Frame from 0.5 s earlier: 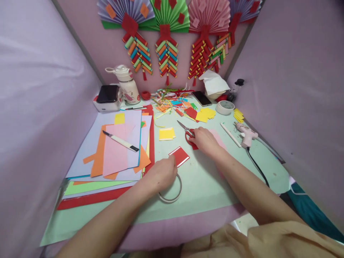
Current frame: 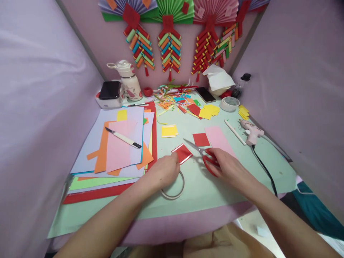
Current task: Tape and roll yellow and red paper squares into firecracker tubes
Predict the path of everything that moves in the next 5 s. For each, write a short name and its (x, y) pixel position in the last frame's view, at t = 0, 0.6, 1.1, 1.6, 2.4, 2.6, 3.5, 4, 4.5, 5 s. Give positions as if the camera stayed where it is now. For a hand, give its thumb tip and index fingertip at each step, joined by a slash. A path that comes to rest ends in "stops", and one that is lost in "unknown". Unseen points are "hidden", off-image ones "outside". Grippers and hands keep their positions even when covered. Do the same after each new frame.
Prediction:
red-handled scissors: (204, 153) (208, 171) (206, 170) (205, 170) (191, 128) (190, 128) (193, 128) stops
thin roll of double-sided tape: (172, 183) (172, 183) (173, 183) (168, 183) (169, 160) (168, 158) (164, 154) (164, 152) (168, 166) (169, 168)
left hand: (176, 162)/(175, 167) (178, 162)/(176, 165) (178, 161)/(177, 165) (177, 162)/(175, 167) (171, 143)/(170, 145) (169, 140)/(168, 142) (165, 136)/(164, 138) (164, 135)/(163, 136) (176, 147)/(176, 149) (178, 151)/(177, 156)
right hand: (209, 162)/(207, 155) (212, 175)/(208, 169) (210, 174)/(206, 169) (210, 172)/(205, 170) (194, 131)/(195, 128) (191, 137)/(190, 134) (178, 171)/(184, 153) (192, 149)/(190, 154) (185, 147)/(185, 147) (186, 152)/(184, 154)

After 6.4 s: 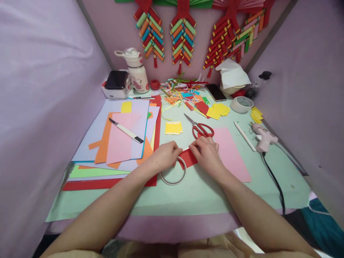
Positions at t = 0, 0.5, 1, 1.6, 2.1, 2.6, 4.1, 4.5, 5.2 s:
red-handled scissors: (199, 128) (199, 128) (199, 128) (199, 128) (199, 128) (199, 128) (197, 127) (200, 137) (202, 158)
left hand: (181, 149)/(177, 155) (179, 150)/(177, 153) (179, 149)/(177, 152) (178, 149)/(177, 152) (178, 149)/(177, 152) (179, 150)/(177, 152) (174, 151)/(172, 156) stops
right hand: (192, 145)/(192, 150) (191, 146)/(192, 151) (191, 147)/(192, 151) (190, 147)/(193, 152) (195, 147)/(192, 147) (192, 157)/(186, 154) (202, 134)/(203, 132) (204, 146)/(203, 139) (206, 162)/(204, 156)

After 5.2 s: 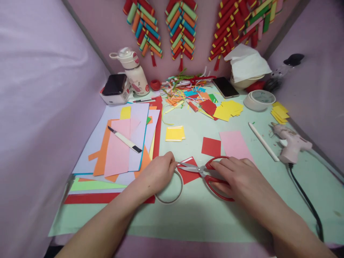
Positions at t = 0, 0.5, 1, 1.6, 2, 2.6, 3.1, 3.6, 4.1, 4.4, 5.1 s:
red-handled scissors: (207, 173) (205, 173) (213, 163) (195, 128) stops
thin roll of double-sided tape: (169, 186) (169, 186) (155, 185) (157, 201) (155, 189) (158, 179) (156, 175) (155, 170) stops
red paper square: (189, 171) (189, 171) (189, 171) (189, 171) (189, 171) (181, 177) (183, 177) (183, 180) (182, 181) (185, 178) (190, 178)
left hand: (176, 161)/(173, 167) (176, 162)/(172, 167) (169, 160)/(166, 165) (179, 185)/(175, 185) (172, 169)/(169, 170) (170, 158)/(169, 161) (164, 152)/(163, 155) (163, 149)/(161, 152) (163, 150)/(162, 153) (163, 150)/(161, 154) (161, 148)/(158, 152)
right hand: (212, 179)/(209, 170) (210, 177)/(207, 171) (217, 169)/(212, 161) (198, 135)/(202, 131) (186, 149)/(191, 149) (172, 166)/(185, 166) (176, 166)/(182, 165) (181, 168)/(178, 171) (179, 170)/(180, 168) (183, 184)/(189, 173) (201, 188)/(195, 177)

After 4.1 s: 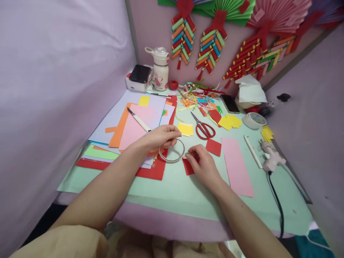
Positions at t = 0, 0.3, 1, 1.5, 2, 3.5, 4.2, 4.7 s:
red paper square: (189, 166) (191, 164) (197, 164) (193, 152) (190, 148) (190, 148) (189, 140) (191, 140)
red paper square: (213, 148) (213, 148) (213, 148) (213, 148) (210, 148) (193, 176) (195, 175) (193, 166)
right hand: (190, 155)/(190, 154) (189, 168)/(195, 160) (205, 172)/(200, 164) (203, 151)/(203, 147) (204, 152)/(202, 142) (198, 183)/(198, 168) (196, 153)/(189, 145) (199, 172)/(189, 161)

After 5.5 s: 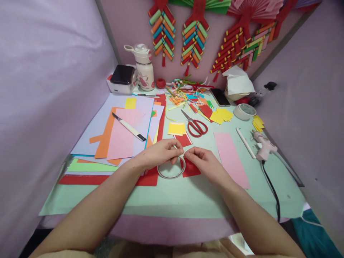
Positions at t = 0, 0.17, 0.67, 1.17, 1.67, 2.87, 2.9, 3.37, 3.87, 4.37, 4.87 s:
thin roll of double-sided tape: (171, 166) (172, 167) (174, 171) (173, 173) (174, 173) (174, 174) (174, 174) (173, 173) (174, 174) (174, 174) (168, 174)
red paper square: (191, 168) (191, 168) (191, 168) (191, 168) (191, 168) (192, 169) (192, 169) (191, 171) (187, 174) (188, 174) (188, 177)
left hand: (187, 151)/(183, 154) (187, 152)/(182, 155) (186, 151)/(179, 158) (185, 156)/(180, 160) (181, 156)/(179, 159) (180, 155)/(179, 158) (180, 155)/(179, 158) (180, 155)/(179, 157) (180, 156)/(180, 157) (180, 156)/(179, 159) (176, 157)/(174, 160)
right hand: (187, 153)/(187, 160) (186, 154)/(187, 160) (200, 155)/(200, 158) (199, 157)/(199, 161) (199, 157)/(199, 161) (198, 157)/(199, 161) (198, 157)/(199, 161) (201, 157)/(201, 158) (196, 168)/(189, 162) (196, 172)/(187, 160) (195, 171)/(184, 159)

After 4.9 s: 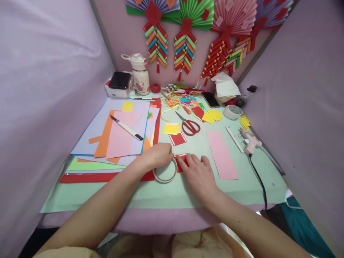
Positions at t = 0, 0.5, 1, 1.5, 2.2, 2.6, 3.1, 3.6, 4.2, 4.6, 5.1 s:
red-handled scissors: (188, 124) (188, 124) (187, 125) (204, 168) (196, 171) (197, 171) (201, 164) (197, 134) stops
thin roll of double-sided tape: (165, 169) (165, 169) (164, 170) (164, 169) (164, 169) (163, 168) (158, 163) (161, 153) (159, 148) (160, 149) (163, 155)
red paper square: (181, 164) (183, 165) (181, 165) (181, 165) (181, 165) (181, 165) (181, 165) (181, 165) (173, 168) (175, 172) (182, 161)
left hand: (171, 153)/(170, 157) (171, 155)/(169, 159) (169, 156)/(168, 160) (170, 156)/(168, 160) (171, 156)/(169, 160) (171, 157)/(169, 160) (168, 150)/(166, 153) (169, 139)/(166, 142) (165, 135)/(162, 138) (166, 136)/(163, 138) (173, 141)/(170, 144)
right hand: (189, 165)/(179, 155) (189, 162)/(179, 154) (190, 128)/(193, 129) (206, 177)/(206, 165) (200, 175)/(197, 168) (201, 174)/(197, 167) (205, 169)/(202, 161) (198, 140)/(197, 136) (179, 170)/(173, 159) (183, 170)/(175, 159) (189, 166)/(184, 162)

